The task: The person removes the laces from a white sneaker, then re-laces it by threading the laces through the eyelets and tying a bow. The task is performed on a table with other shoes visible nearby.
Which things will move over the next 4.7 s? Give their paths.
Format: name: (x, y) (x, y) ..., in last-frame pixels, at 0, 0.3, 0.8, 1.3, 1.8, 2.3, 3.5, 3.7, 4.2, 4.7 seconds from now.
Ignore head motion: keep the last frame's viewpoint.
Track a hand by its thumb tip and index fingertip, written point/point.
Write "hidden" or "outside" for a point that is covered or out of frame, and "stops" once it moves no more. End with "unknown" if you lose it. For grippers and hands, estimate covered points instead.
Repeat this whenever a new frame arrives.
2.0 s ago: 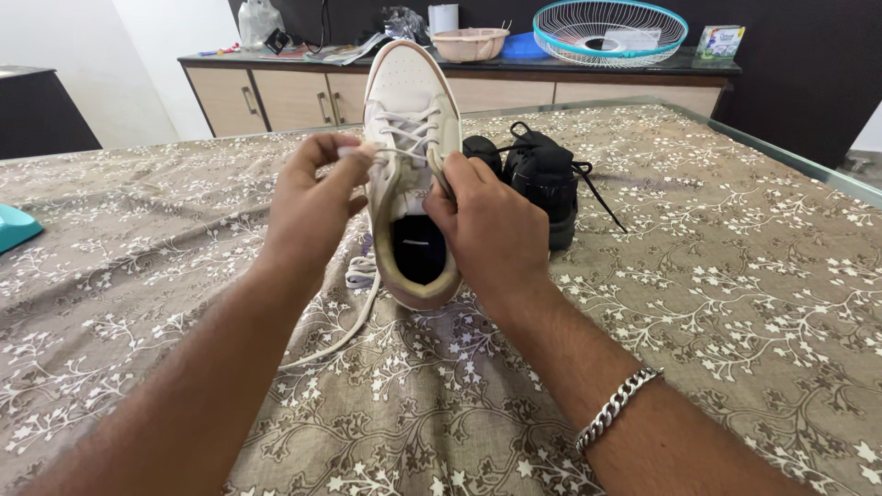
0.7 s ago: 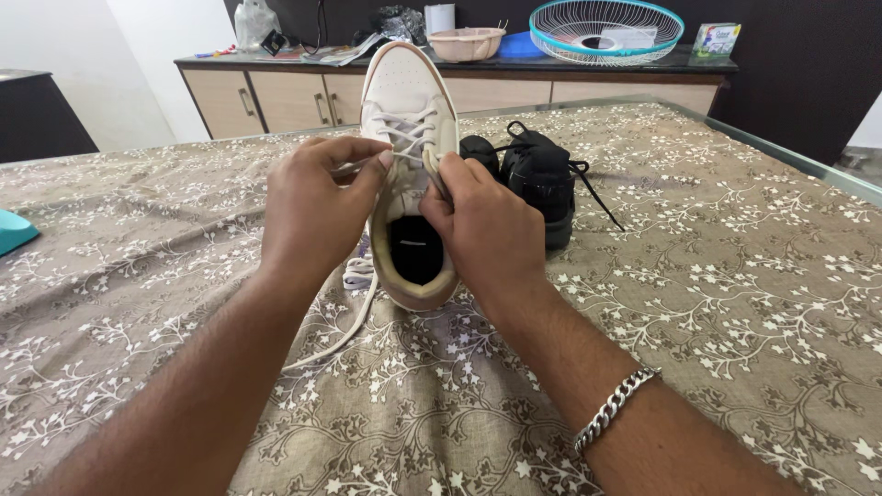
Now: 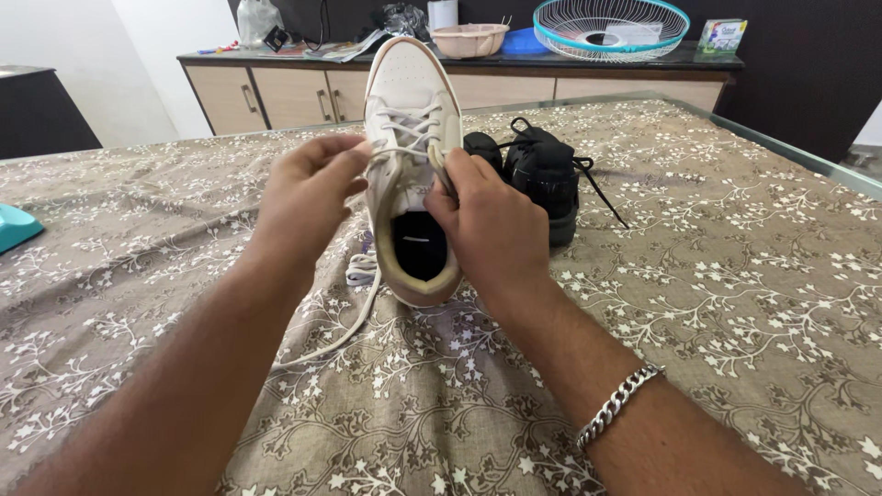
left hand: (360, 156)/(367, 155) (392, 151)/(383, 149) (346, 158)/(363, 166) (387, 156)/(383, 145) (371, 154)/(369, 159) (363, 144)/(360, 149) (391, 156)/(382, 156) (390, 152)/(384, 147) (335, 145)/(350, 154) (376, 149)/(374, 154)

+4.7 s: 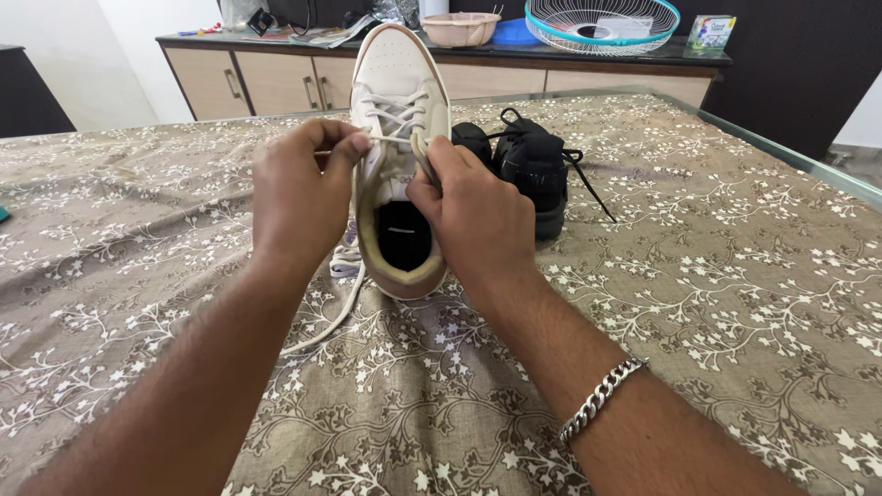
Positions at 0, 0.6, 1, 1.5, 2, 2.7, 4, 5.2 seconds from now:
white shoelace: (382, 138) (390, 135) (384, 134) (387, 136) (379, 136) (380, 136) (382, 122) (364, 132)
left hand: (360, 135)/(359, 140) (375, 143)/(358, 122) (355, 134)/(356, 138) (362, 138)/(342, 130) (340, 137)/(346, 141) (356, 140)/(351, 140) (368, 210)/(367, 222) (332, 200)/(339, 209)
right hand: (411, 174)/(435, 173) (411, 176)/(435, 173) (410, 174)/(437, 171) (412, 176)/(439, 176) (410, 177)/(436, 174) (412, 177)/(438, 175) (410, 177)/(436, 170) (396, 140)/(397, 131)

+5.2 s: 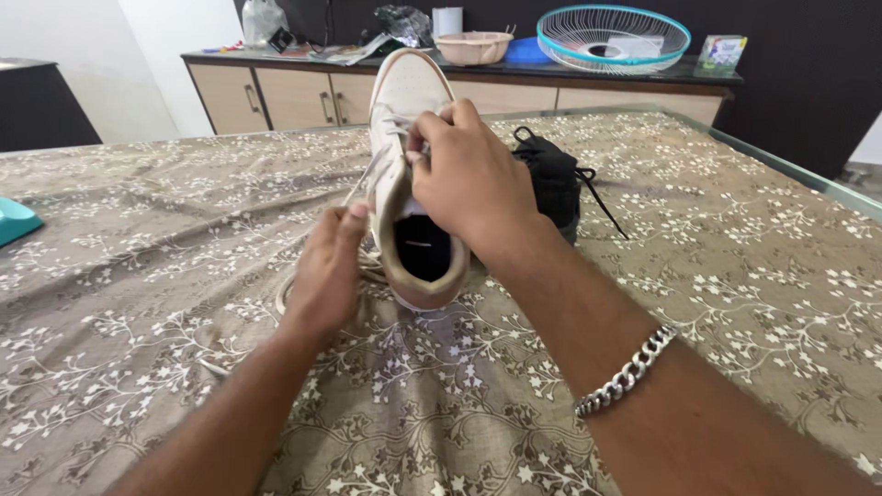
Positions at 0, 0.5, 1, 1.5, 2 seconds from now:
white shoelace: (384, 152) (386, 146) (406, 142) (397, 137) (406, 137)
left hand: (353, 216)/(358, 224) (383, 203)/(392, 235) (390, 232)/(384, 238) (378, 231)/(378, 234) (374, 232)/(382, 222)
right hand: (415, 159)/(416, 151) (418, 159)/(426, 154) (443, 144)/(450, 138) (416, 174)/(417, 154) (447, 118)/(452, 122)

